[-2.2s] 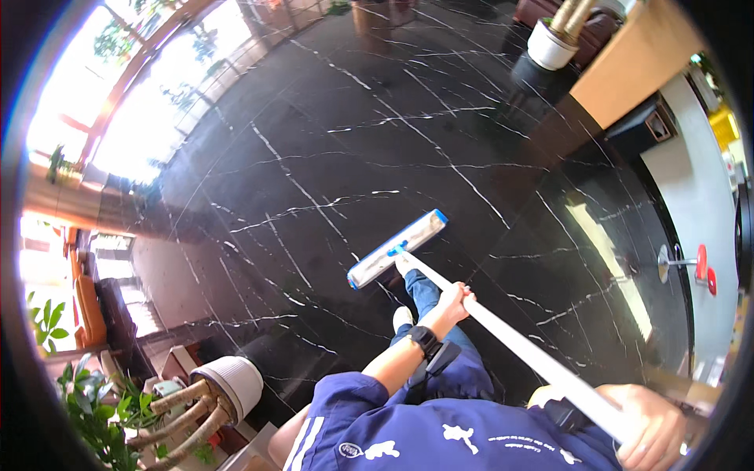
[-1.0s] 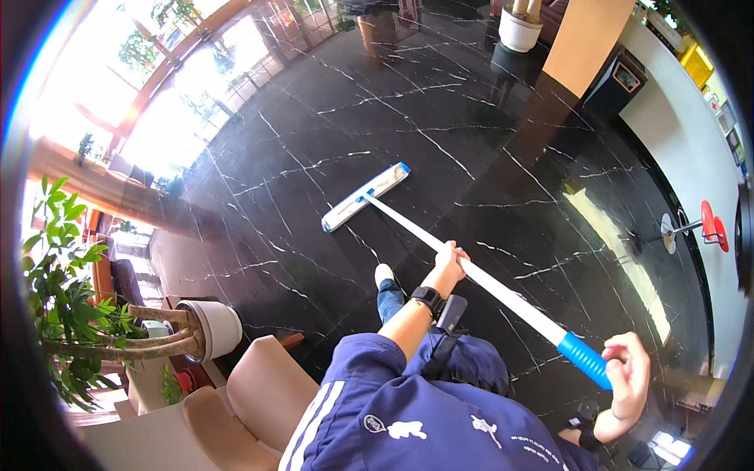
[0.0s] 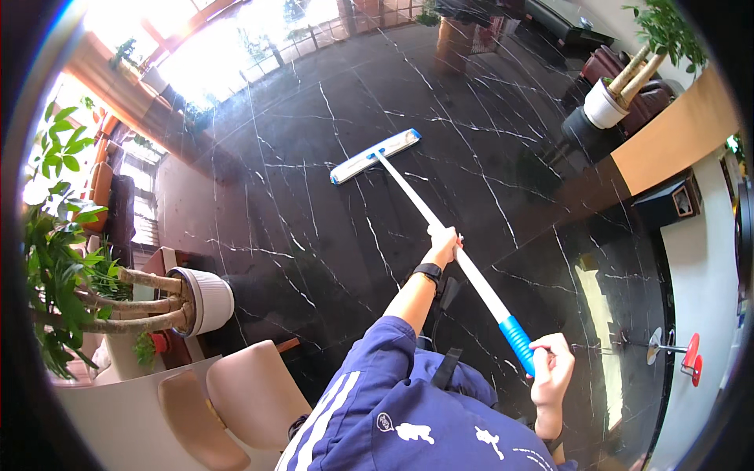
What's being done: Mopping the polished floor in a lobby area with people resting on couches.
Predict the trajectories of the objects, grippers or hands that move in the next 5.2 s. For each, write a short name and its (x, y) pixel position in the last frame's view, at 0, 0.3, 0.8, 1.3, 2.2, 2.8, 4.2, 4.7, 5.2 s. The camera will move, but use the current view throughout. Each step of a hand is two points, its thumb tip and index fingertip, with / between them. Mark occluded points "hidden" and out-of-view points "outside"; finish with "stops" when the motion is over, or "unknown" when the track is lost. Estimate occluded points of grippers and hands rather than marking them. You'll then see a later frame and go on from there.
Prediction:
flat mop with white pole and blue grip: (429, 217) (405, 181) (387, 115) (369, 69) (333, 14) (326, 1) outside outside outside
left hand: (455, 232)/(452, 233) (436, 207)/(431, 207) (414, 145)/(407, 147) (399, 93)/(391, 101) (358, 27)/(354, 32) (346, 15)/(345, 17) outside outside outside
right hand: (541, 353)/(535, 353) (509, 308)/(504, 306) (475, 186)/(470, 185) (425, 90)/(420, 89) (360, 11)/(356, 11) outside outside outside outside

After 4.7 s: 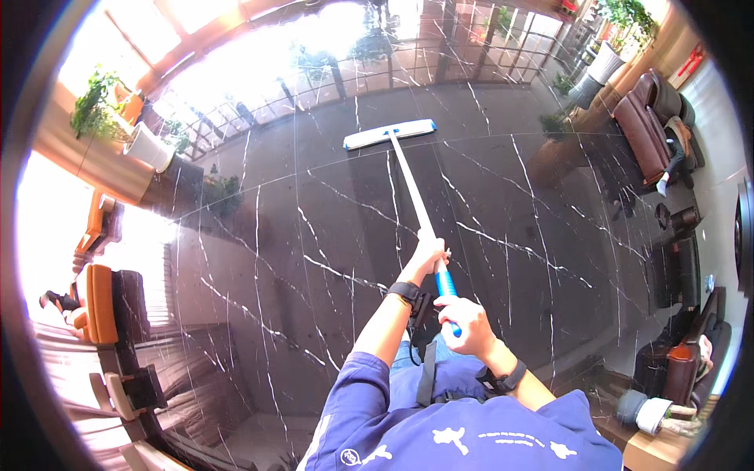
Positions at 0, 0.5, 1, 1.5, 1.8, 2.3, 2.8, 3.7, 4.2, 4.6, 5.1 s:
flat mop with white pole and blue grip: (419, 208) (407, 110) (392, 59) (383, 25) (379, 9) outside outside outside outside outside outside
left hand: (446, 241)/(444, 243) (435, 144)/(429, 145) (414, 87)/(411, 89) (403, 47)/(403, 48) (393, 29)/(389, 31) (381, 11)/(378, 12) outside/(372, 1) outside outside outside outside
right hand: (451, 323)/(450, 321) (440, 172)/(438, 170) (412, 87)/(411, 85) (398, 37)/(397, 35) (387, 15)/(388, 14) outside outside outside outside outside outside

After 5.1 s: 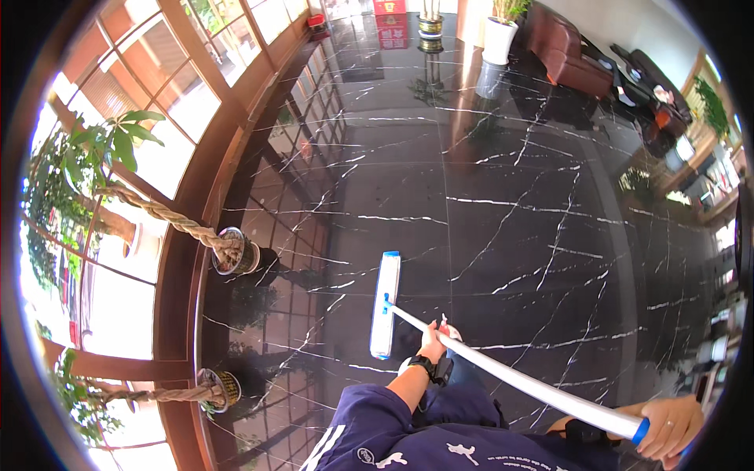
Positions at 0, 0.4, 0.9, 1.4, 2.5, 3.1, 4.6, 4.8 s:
flat mop with white pole and blue grip: (457, 347) (439, 379) (442, 442) (429, 449) (330, 381) (376, 266) (417, 71) (417, 62)
left hand: (437, 321)/(445, 322) (432, 336)/(431, 340) (436, 388)/(437, 390) (434, 398)/(432, 397) (390, 377)/(385, 369) (419, 290)/(414, 283) (430, 110)/(429, 110) (430, 99)/(428, 100)

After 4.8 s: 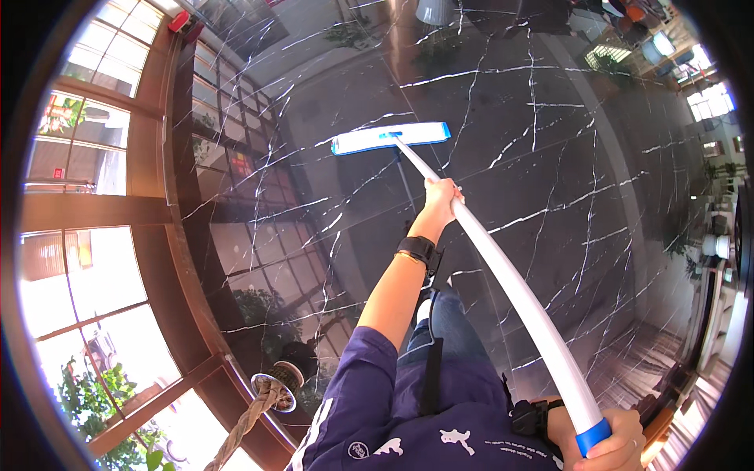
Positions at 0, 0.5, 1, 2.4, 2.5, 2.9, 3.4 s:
flat mop with white pole and blue grip: (461, 212) (429, 82) (401, 47) (292, 61) (275, 62) (224, 83) (200, 102)
left hand: (454, 184)/(444, 178) (438, 116)/(431, 114) (424, 103)/(423, 99) (354, 118)/(348, 116) (346, 114)/(342, 113) (308, 115)/(302, 115) (268, 133)/(266, 132)

